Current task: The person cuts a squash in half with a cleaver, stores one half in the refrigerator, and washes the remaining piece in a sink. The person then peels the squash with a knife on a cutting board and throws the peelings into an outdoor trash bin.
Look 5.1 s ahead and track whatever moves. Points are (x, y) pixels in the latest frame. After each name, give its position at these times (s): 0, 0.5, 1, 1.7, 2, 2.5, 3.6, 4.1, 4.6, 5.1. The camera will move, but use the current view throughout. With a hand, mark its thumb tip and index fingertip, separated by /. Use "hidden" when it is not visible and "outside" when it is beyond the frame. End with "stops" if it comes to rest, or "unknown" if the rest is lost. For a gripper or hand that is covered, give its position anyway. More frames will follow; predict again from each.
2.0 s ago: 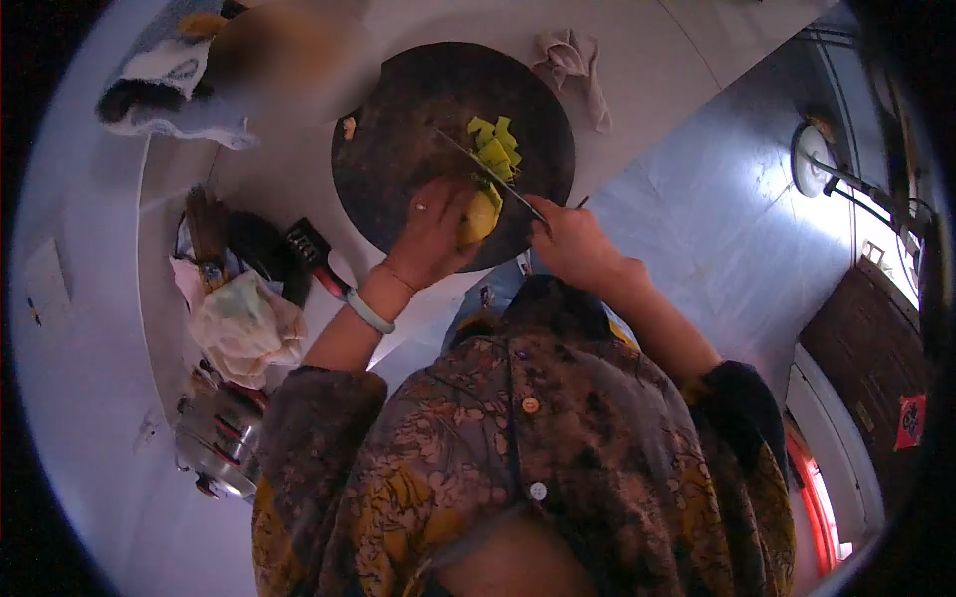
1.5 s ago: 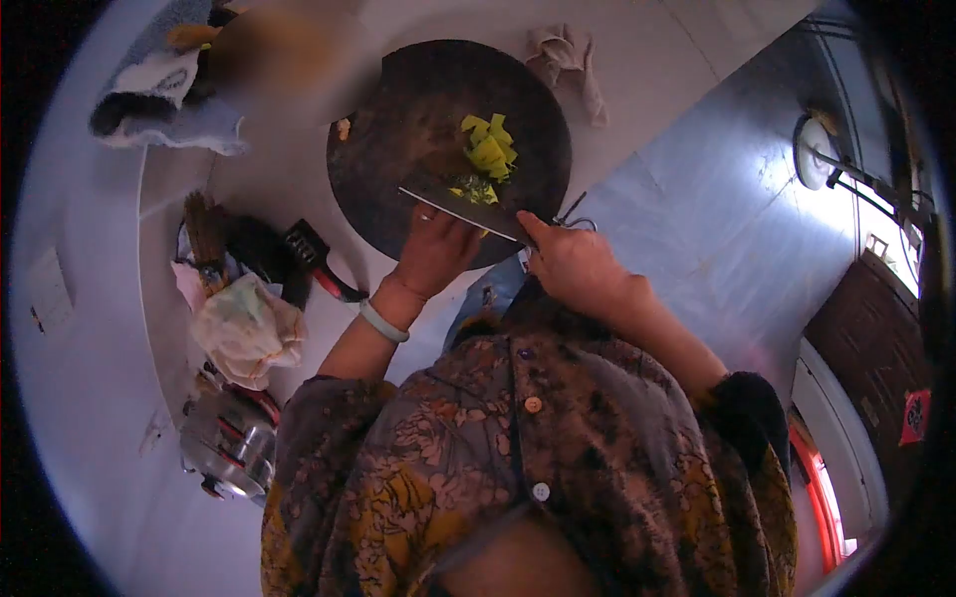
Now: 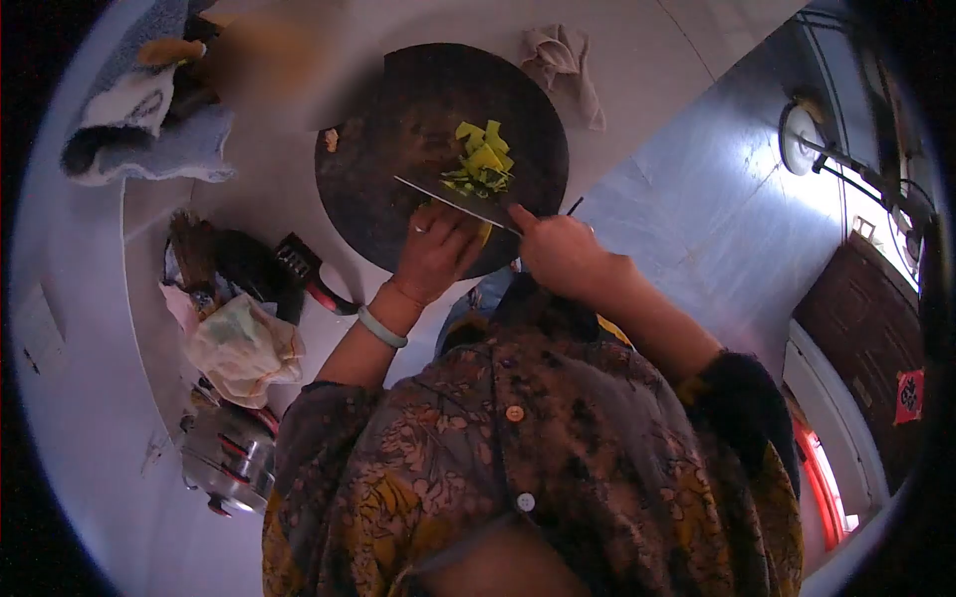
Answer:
steel cleaver with wooden handle: (456, 199) (482, 178) (481, 192) (449, 228) (453, 233) (451, 231) (458, 171) (475, 193) (470, 227) (467, 213)
yellow squash piece: (481, 231) (470, 216) (468, 231) hidden hidden hidden (457, 234) (477, 247) (493, 261) (491, 250)
left hand: (474, 242)/(478, 223) (480, 248)/(478, 218) (478, 254)/(444, 200) (469, 254)/(464, 224) (468, 254)/(465, 225) (468, 252)/(466, 222) (473, 259)/(435, 219) (472, 273)/(477, 223) (489, 258)/(494, 236) (486, 258)/(490, 232)
right hand: (533, 245)/(522, 208) (526, 237)/(516, 204) (535, 243)/(524, 213) (528, 269)/(516, 231) (527, 280)/(518, 236) (526, 279)/(517, 233) (514, 232)/(507, 204) (536, 249)/(526, 218) (535, 282)/(529, 242) (531, 269)/(530, 233)

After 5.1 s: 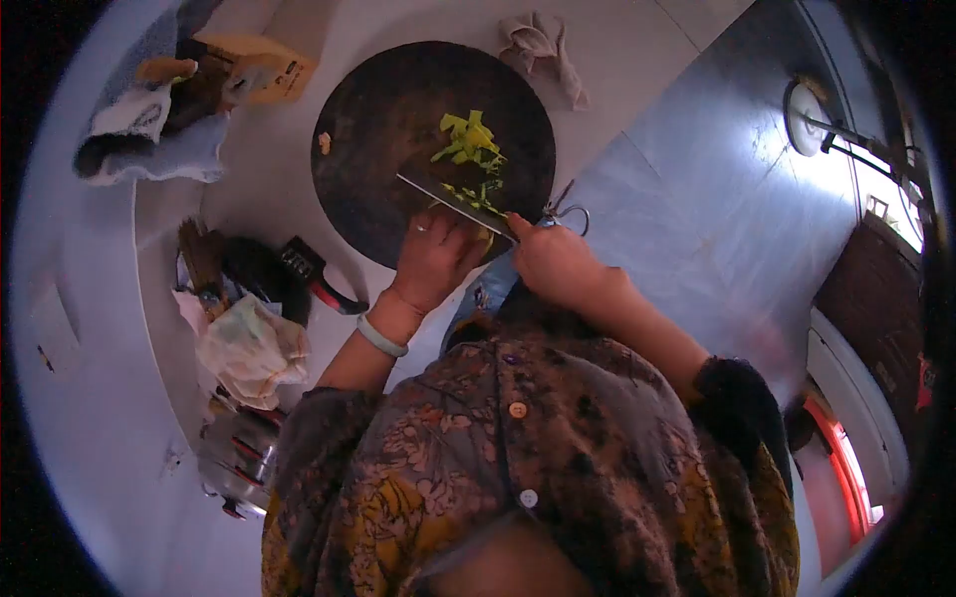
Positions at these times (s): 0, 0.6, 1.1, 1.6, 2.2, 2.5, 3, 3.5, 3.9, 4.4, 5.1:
steel cleaver with wooden handle: (456, 203) (466, 189) (458, 199) (450, 196) (467, 179) (449, 209) (450, 206) (471, 175) (450, 199) (449, 179) (462, 179)
yellow squash piece: (481, 237) (473, 223) (474, 226) (476, 230) (469, 224) (470, 243) (470, 241) (466, 230) (464, 234) (406, 234) (395, 240)
left hand: (477, 246)/(478, 218) (477, 244)/(476, 217) (476, 244)/(475, 217) (477, 244)/(476, 217) (488, 249)/(450, 199) (475, 267)/(460, 217) (477, 267)/(467, 222) (478, 268)/(466, 224) (478, 256)/(441, 205) (417, 249)/(383, 205) (500, 245)/(505, 201)
right hand: (523, 254)/(521, 219) (523, 236)/(519, 210) (518, 249)/(513, 219) (512, 242)/(504, 210) (516, 223)/(508, 196) (520, 243)/(508, 216) (523, 245)/(510, 218) (518, 224)/(509, 206) (520, 241)/(510, 219) (523, 213)/(523, 187) (522, 241)/(537, 223)

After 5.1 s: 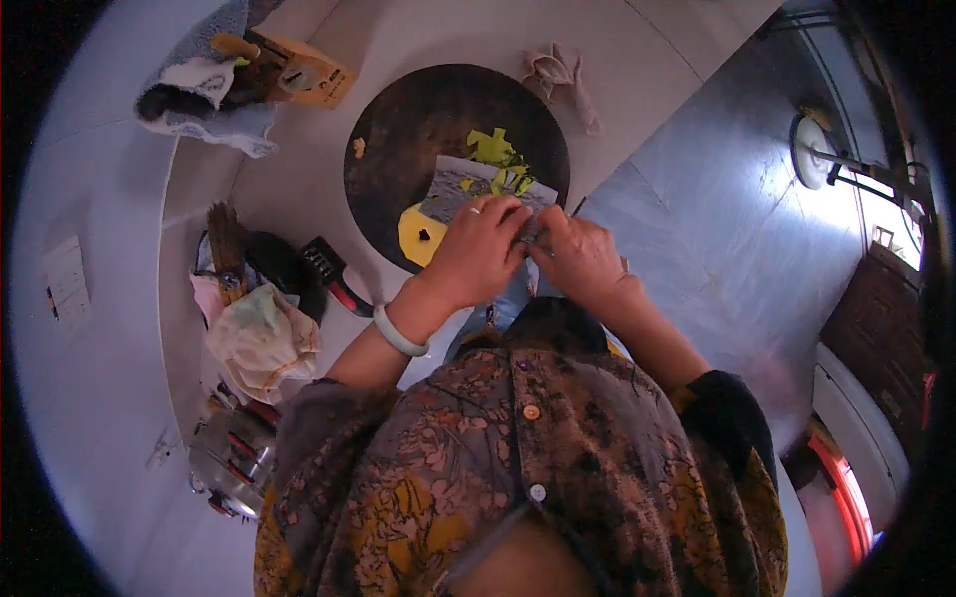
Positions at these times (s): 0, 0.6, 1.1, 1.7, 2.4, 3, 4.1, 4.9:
steel cleaver with wooden handle: (487, 185) (497, 194) (521, 205) (541, 207) (546, 232) (593, 198) (525, 166) (730, 242)
bunch of green squash peelings: (497, 160) (497, 160) (497, 160) (497, 160) (497, 160) (508, 151) (502, 155) (739, 225)
left hand: (518, 246)/(525, 206) (503, 240)/(509, 206) (528, 218)/(509, 168) (522, 247)/(514, 192) (520, 198)/(502, 155) (502, 142)/(472, 122) (522, 160)/(484, 129) (747, 245)/(755, 205)
right hand: (539, 245)/(553, 229) (542, 247)/(557, 233) (554, 257)/(569, 241) (580, 262)/(596, 249) (591, 276)/(605, 263) (617, 240)/(610, 254) (536, 223)/(541, 233) (715, 293)/(705, 305)

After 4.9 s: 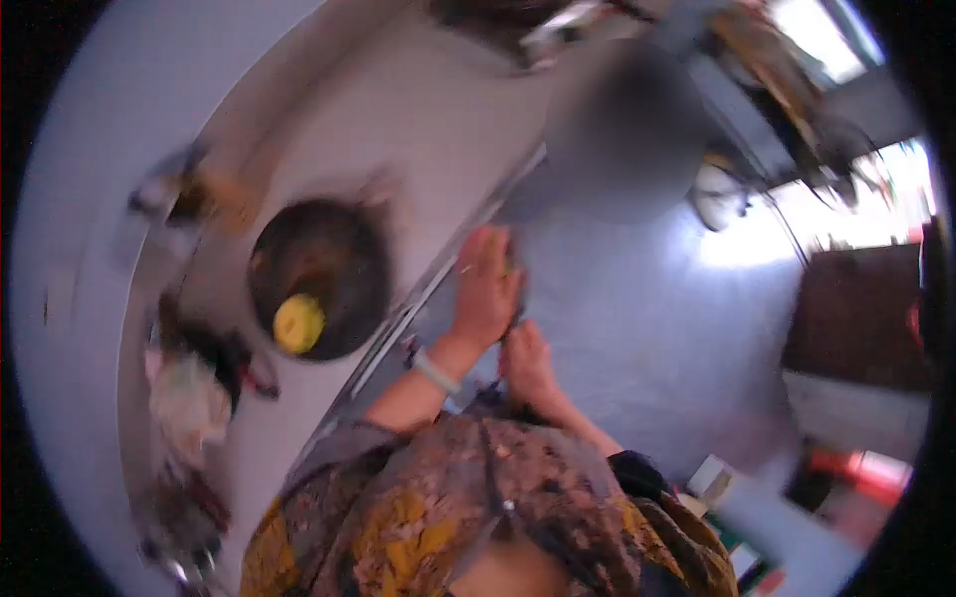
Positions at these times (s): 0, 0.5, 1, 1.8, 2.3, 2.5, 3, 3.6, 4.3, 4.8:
steel cleaver with wooden handle: (518, 281) (777, 315) (847, 326) (875, 259) (882, 240) (880, 214) (880, 194) (877, 190) (883, 228) (887, 263)
bunch of green squash peelings: (511, 260) (784, 292) (850, 309) (875, 246) (879, 233) (877, 208) (877, 188) (875, 186) (881, 229) (885, 271)
left hand: (518, 272)/(503, 233) (795, 319)/(800, 293) (853, 323)/(860, 314) (880, 257)/(882, 250) (883, 239)/(885, 234) (882, 213)/(883, 207) (881, 193)/(883, 189) (878, 188)/(880, 186) (884, 227)/(886, 230) (889, 264)/(891, 268)
right hand: (514, 330)/(511, 345) (759, 359)/(755, 365) (837, 335)/(833, 335) (872, 268)/(869, 267) (880, 245)/(878, 245) (879, 223)/(878, 223) (878, 198)/(877, 200) (876, 192)/(876, 193) (881, 223)/(880, 223) (886, 254)/(885, 253)

